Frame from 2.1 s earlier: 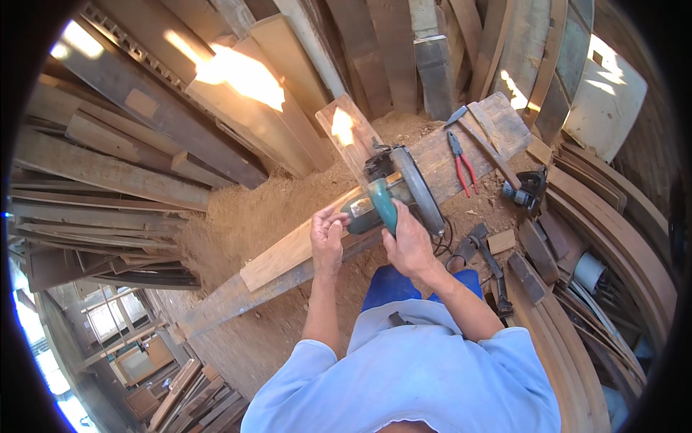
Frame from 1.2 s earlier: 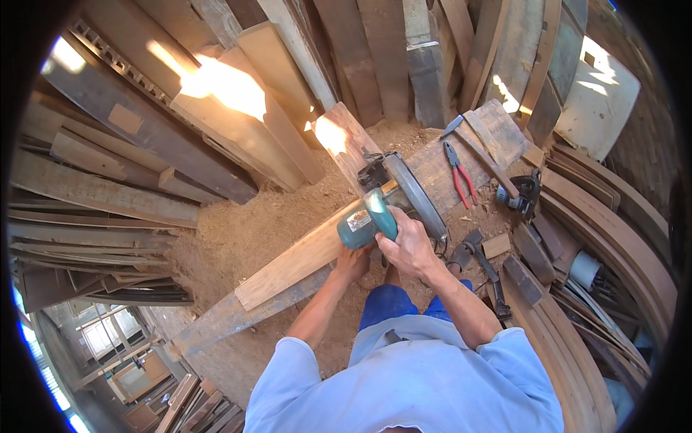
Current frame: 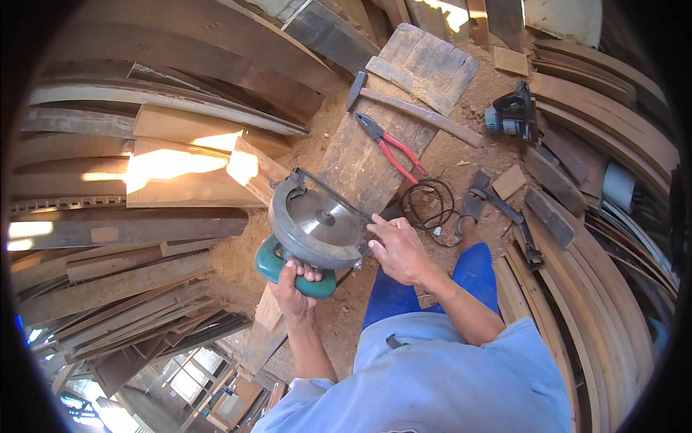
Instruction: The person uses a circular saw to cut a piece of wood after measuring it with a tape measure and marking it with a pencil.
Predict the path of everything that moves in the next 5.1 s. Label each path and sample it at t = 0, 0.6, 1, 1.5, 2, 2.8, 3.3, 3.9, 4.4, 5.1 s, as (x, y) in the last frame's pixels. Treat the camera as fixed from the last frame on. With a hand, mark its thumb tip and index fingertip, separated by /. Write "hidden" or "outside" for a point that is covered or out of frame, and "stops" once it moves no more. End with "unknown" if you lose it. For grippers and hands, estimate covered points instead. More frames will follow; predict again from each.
green circular saw: (314, 233) (286, 257) (277, 259) (275, 255) (268, 263) (281, 252) (304, 231) (310, 231) stops
red-handled pliers: (388, 142) (388, 142) (388, 142) (388, 142) (388, 142) (388, 142) (381, 141) (411, 258) (377, 301) (381, 300)
left hand: (289, 262)/(294, 268) (251, 301)/(252, 285) (244, 302)/(243, 287) (240, 297)/(242, 278) (231, 306)/(237, 288) (250, 296)/(247, 276) (268, 269)/(278, 275) (289, 253)/(288, 249) (294, 249)/(281, 240) (294, 249)/(284, 242)
right hand: (376, 243)/(374, 228) (425, 238)/(423, 239) (427, 229)/(422, 231) (428, 230)/(423, 231) (432, 218)/(425, 222) (429, 221)/(425, 217) (402, 178)/(404, 162) (427, 298)/(422, 293) (413, 331)/(409, 322) (408, 327)/(406, 319)

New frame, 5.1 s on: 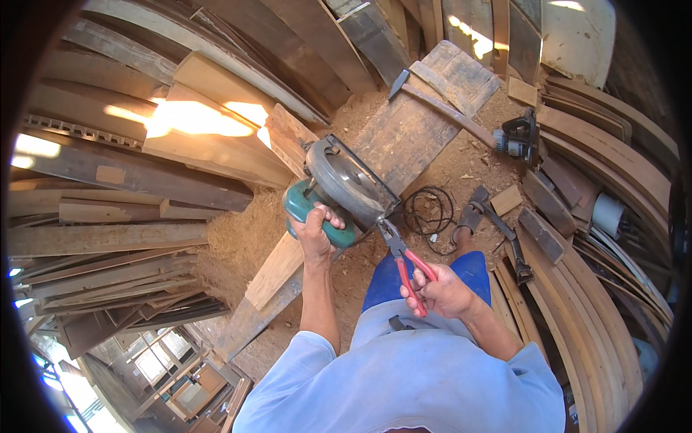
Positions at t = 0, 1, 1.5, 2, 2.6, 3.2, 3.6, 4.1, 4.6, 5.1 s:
red-handled pliers: (403, 259) (402, 259) (400, 255) (386, 245) (372, 234) (424, 228) (418, 225) (422, 150) stops
right hand: (422, 294)/(421, 284) (432, 290)/(404, 280) (420, 293)/(412, 285) (410, 281)/(399, 274) (388, 270)/(378, 264) (431, 265)/(422, 254) (430, 255)/(421, 243) (434, 179)/(434, 170) (364, 256)/(369, 251) (426, 169)/(436, 158)

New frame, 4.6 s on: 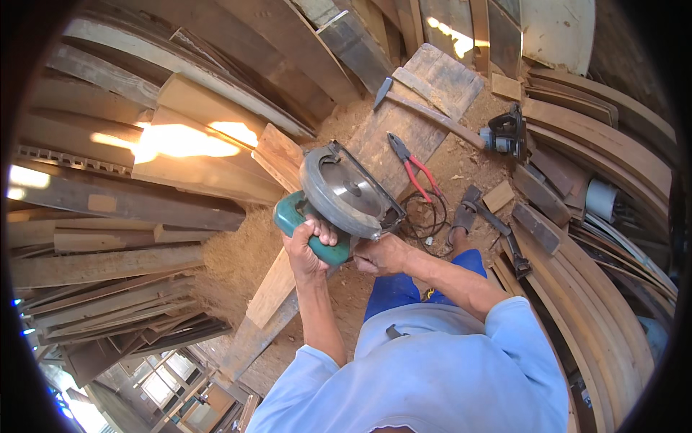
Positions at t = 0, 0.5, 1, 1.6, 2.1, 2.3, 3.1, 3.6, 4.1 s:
green circular saw: (337, 201) (342, 202) (343, 203) (346, 201) stops
red-handled pliers: (410, 163) (406, 159) (437, 204) (423, 264) (424, 263) (418, 270) stops
left hand: (309, 221)/(310, 224) (320, 223)/(314, 208) (321, 225)/(322, 227) (327, 223)/(321, 217) (329, 223)/(325, 220) stops
right hand: (362, 268)/(366, 263) (416, 176)/(425, 164) (444, 236)/(437, 227) (441, 299)/(425, 287) (441, 296)/(432, 289) (433, 298)/(429, 291) (431, 297)/(427, 293) (432, 298)/(428, 293) (436, 302)/(434, 298)

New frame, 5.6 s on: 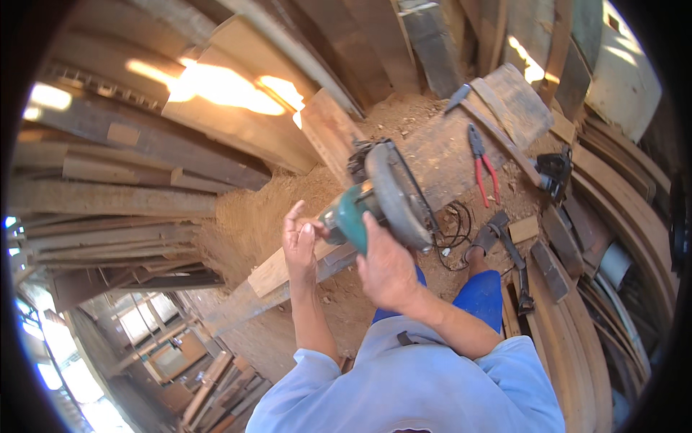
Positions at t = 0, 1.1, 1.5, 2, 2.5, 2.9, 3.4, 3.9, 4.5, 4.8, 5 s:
green circular saw: (381, 201) (370, 200) (368, 199) (381, 188) (390, 191) (391, 189) (373, 193) (324, 209) (316, 219) (333, 220) (330, 227)
left hand: (320, 225)/(305, 201) (380, 245)/(390, 224) (376, 243)/(389, 230) (362, 251)/(356, 226) (366, 207)/(362, 202) (364, 205)/(360, 202) (333, 224)/(339, 224) (292, 238)/(295, 219) (286, 250)/(277, 233) (298, 254)/(301, 233) (294, 258)/(294, 240)
right hand: (363, 260)/(372, 215) (370, 234)/(371, 205) (366, 235)/(368, 205) (365, 228)/(373, 191) (412, 239)/(426, 204) (421, 243)/(430, 205) (452, 245)/(452, 240) (456, 238)/(453, 237) (469, 233)/(462, 231) (469, 228)/(464, 225) (468, 225)/(463, 225)

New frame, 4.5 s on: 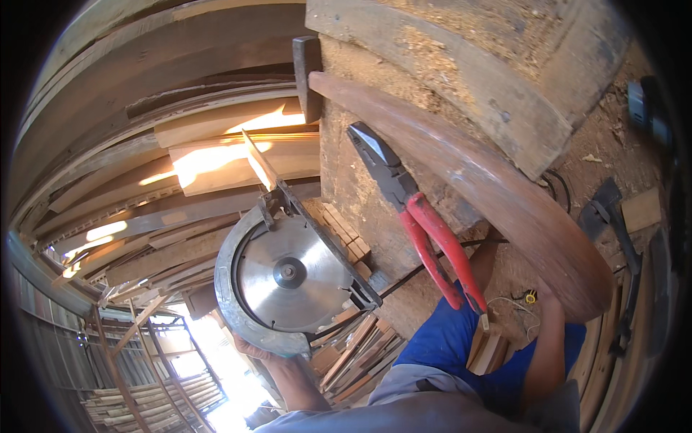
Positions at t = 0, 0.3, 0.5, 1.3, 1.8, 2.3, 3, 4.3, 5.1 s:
green circular saw: (288, 275) (297, 278) (299, 283) (300, 283) (298, 279) (297, 279) (296, 269) (292, 277) (284, 281)
red-handled pliers: (415, 209) (415, 209) (415, 209) (415, 209) (415, 209) (415, 209) (415, 209) (331, 403) (340, 400)
left hand: (234, 325)/(241, 304) (238, 330)/(247, 309) (240, 331)/(248, 311) (243, 329)/(251, 311) (243, 329)/(250, 311) (241, 330)/(248, 313) (267, 296)/(276, 301) (287, 282)/(272, 255) (284, 290)/(270, 266)
right hand: (541, 245)/(535, 236) (536, 242)/(533, 234) (534, 237)/(530, 233) (533, 232)/(529, 231) (531, 233)/(527, 232) (531, 235)/(526, 225) (461, 323)/(469, 304) (371, 428)/(368, 424) (374, 425)/(377, 422)

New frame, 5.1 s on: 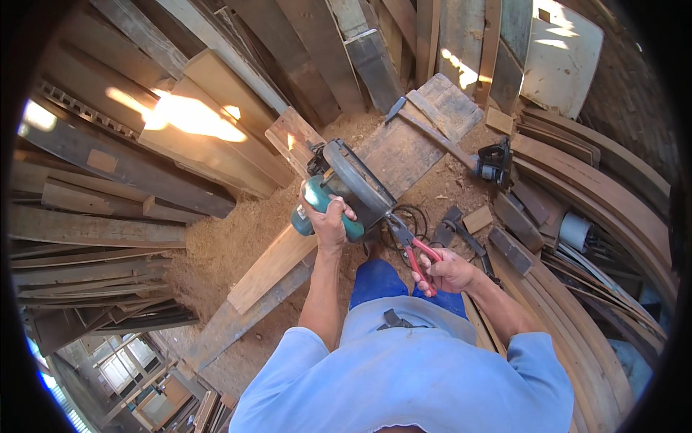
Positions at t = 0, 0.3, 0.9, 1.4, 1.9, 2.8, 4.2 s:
green circular saw: (343, 192) (344, 191) (343, 190) (342, 191) (338, 189) (437, 271) (436, 261)
red-handled pliers: (412, 248) (412, 248) (436, 184) (407, 145) stops
left hand: (338, 200)/(321, 187) (338, 201)/(311, 180) (337, 199)/(315, 184) (333, 202)/(317, 187) (278, 231)/(268, 219) (321, 254)/(326, 229) (303, 246)/(293, 218)
right hand: (429, 273)/(431, 265) (429, 273)/(430, 265) (449, 209)/(445, 204) (418, 175)/(418, 165) (327, 216)/(332, 188) (428, 279)/(433, 269) (424, 267)/(433, 262)

